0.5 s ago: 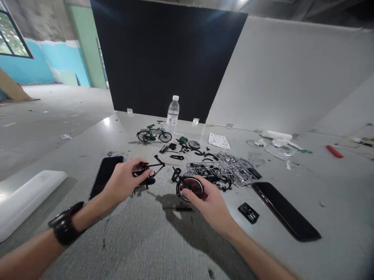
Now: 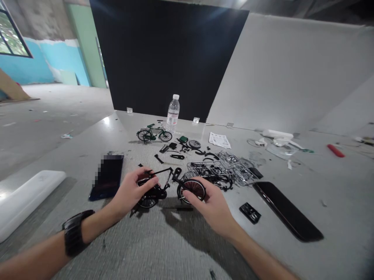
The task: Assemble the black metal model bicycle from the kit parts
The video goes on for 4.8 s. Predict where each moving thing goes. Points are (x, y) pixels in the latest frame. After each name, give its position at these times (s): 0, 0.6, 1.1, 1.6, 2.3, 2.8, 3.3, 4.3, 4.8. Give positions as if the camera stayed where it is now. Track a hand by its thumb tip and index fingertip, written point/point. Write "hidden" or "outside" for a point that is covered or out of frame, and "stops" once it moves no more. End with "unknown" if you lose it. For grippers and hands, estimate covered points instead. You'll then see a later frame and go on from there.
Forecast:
black model bicycle frame with rear wheel: (154, 187) (154, 188) (154, 189) (158, 200) (159, 208) (156, 209) (155, 198) (158, 198) (160, 198)
model bicycle front wheel with fork: (193, 192) (194, 192) (194, 193) (195, 193) (191, 200) (192, 193) (185, 196) (177, 197) (179, 197)
left hand: (159, 176)/(156, 180) (159, 178)/(155, 181) (159, 181)/(156, 183) (166, 194)/(165, 195) (168, 199)/(171, 201) (171, 197)/(174, 202) (166, 199)/(164, 206) (158, 200)/(155, 203) (162, 201)/(157, 201)
right hand: (184, 190)/(186, 192) (184, 189)/(188, 194) (185, 189)/(187, 193) (184, 191)/(186, 195) (184, 193)/(183, 197) (181, 192)/(181, 192) (175, 200)/(175, 194) (171, 201)/(169, 196) (171, 201)/(169, 196)

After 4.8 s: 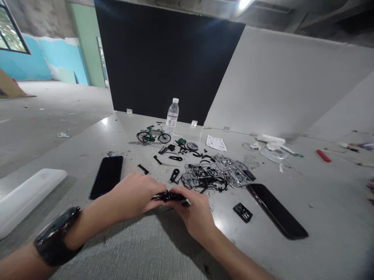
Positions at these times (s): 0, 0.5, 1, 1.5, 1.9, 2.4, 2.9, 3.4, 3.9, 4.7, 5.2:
black model bicycle frame with rear wheel: (159, 197) (154, 192) (153, 193) (152, 192) (153, 193) (153, 193) (153, 194) (154, 194) (156, 195) (150, 195) (144, 192)
model bicycle front wheel with fork: (176, 197) (171, 193) (169, 194) (170, 193) (170, 193) (170, 193) (170, 193) (165, 195) (165, 196) (169, 192) (169, 185)
tiny silver bicycle part: hidden hidden hidden hidden hidden hidden (184, 185) (159, 186) (162, 190) (168, 188) hidden
left hand: (161, 200)/(156, 200) (157, 194)/(152, 197) (156, 195)/(152, 195) (155, 195)/(148, 197) (155, 194)/(150, 195) (155, 194)/(153, 194) (155, 194)/(152, 195) (153, 195)/(153, 194) (154, 195)/(153, 194) (155, 194)/(167, 181) (153, 179)/(163, 168)
right hand: (169, 200)/(167, 195) (188, 181)/(183, 178) (218, 181)/(217, 182) (219, 183)/(215, 180) (216, 181)/(213, 182) (208, 179)/(203, 179) (182, 186)/(178, 182) (162, 188)/(158, 187) (163, 191)/(158, 193) (171, 191)/(165, 191) (166, 190)/(169, 167)

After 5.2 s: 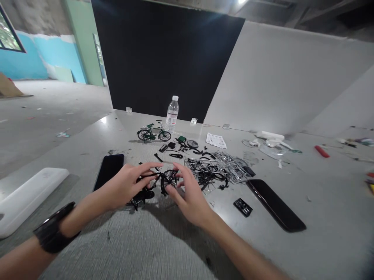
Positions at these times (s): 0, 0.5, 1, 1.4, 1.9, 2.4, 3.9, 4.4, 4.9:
black model bicycle frame with rear wheel: (146, 189) (147, 191) (147, 191) (148, 193) (150, 197) (151, 199) (151, 183) (151, 185) (150, 186)
model bicycle front wheel with fork: (171, 182) (172, 181) (172, 178) (174, 176) (176, 179) (176, 178) (160, 184) (161, 184) (168, 181)
small black screwdriver: (178, 202) (178, 202) (178, 202) (178, 202) (178, 202) (178, 202) (178, 202) (173, 208) (187, 199)
left hand: (155, 176)/(164, 165) (156, 177)/(160, 165) (158, 175)/(160, 163) (156, 178)/(163, 165) (154, 180)/(160, 169) (154, 183)/(160, 170) (153, 182)/(161, 173) (154, 183)/(160, 174) (154, 182)/(163, 171)
right hand: (167, 186)/(170, 164) (165, 191)/(166, 170) (166, 184)/(173, 166) (167, 185)/(177, 166) (167, 189)/(179, 167) (167, 188)/(180, 167) (184, 182)/(176, 181) (177, 207)/(171, 204) (187, 187)/(184, 197)

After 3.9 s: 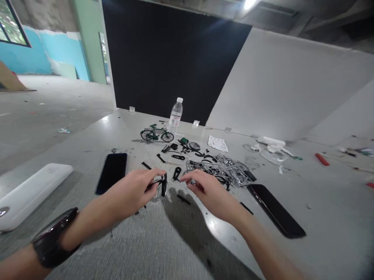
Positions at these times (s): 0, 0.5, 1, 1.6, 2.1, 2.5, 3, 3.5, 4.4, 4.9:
black model bicycle frame with rear wheel: (155, 183) (154, 185) (154, 187) (163, 204) (162, 205) (159, 199) (153, 189) (158, 187) stops
model bicycle front wheel with fork: (164, 184) (165, 184) (173, 182) (191, 193) (192, 194) (184, 193) (173, 185) (167, 189) stops
small black screwdriver: (183, 199) (176, 209) (190, 201) (212, 189) (214, 193) (201, 187) (202, 184) (205, 189) hidden hidden
tiny silver bicycle part: hidden hidden hidden (171, 199) (169, 198) (166, 192) hidden hidden hidden hidden
left hand: (157, 182)/(165, 173) (158, 183)/(164, 175) (158, 183)/(167, 172) (162, 203)/(174, 194) (162, 204)/(171, 193) (158, 197)/(170, 185) (157, 185)/(168, 174) (155, 189)/(167, 180) stops
right hand: (187, 184)/(179, 183) (179, 208)/(173, 204) (191, 189)/(187, 199) (186, 202)/(207, 200) (185, 202)/(209, 205) (185, 200)/(198, 197) (194, 179)/(191, 188) (213, 174)/(202, 178) (192, 185)/(187, 185) (194, 189)/(184, 185)

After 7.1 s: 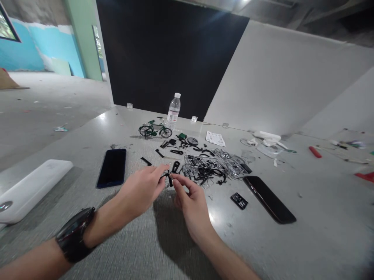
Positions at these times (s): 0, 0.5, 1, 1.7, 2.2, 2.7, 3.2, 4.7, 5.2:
model bicycle front wheel with fork: (170, 180) (170, 180) (169, 179) (170, 181) (170, 180) (170, 181) (169, 181) (170, 183) (173, 168)
left hand: (164, 177)/(169, 167) (163, 178)/(169, 168) (161, 180)/(168, 167) (162, 183)/(168, 169) (160, 184)/(168, 169) (160, 184)/(168, 169) (160, 185)/(168, 170) (153, 189)/(166, 180) (161, 170)/(168, 159)
right hand: (173, 178)/(169, 177) (173, 178)/(169, 177) (170, 183)/(171, 187) (175, 179)/(173, 191) (172, 182)/(172, 193) (169, 184)/(173, 191) (174, 179)/(169, 190) (172, 183)/(176, 193) (180, 175)/(181, 184)

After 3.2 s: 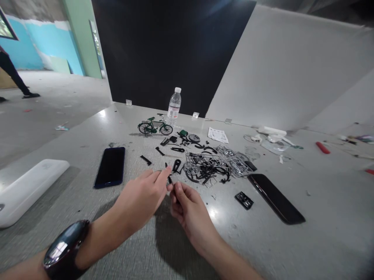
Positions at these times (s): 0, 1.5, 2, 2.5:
black model bicycle frame with rear wheel: hidden hidden (158, 177) (154, 187)
model bicycle front wheel with fork: (170, 180) (171, 183) (173, 167) (182, 171)
left hand: (161, 185)/(169, 169) (153, 189)/(167, 179) (161, 170)/(168, 157) (163, 168)/(166, 164)
right hand: (174, 180)/(170, 191) (173, 184)/(177, 194) (181, 175)/(182, 184) (193, 168)/(188, 178)

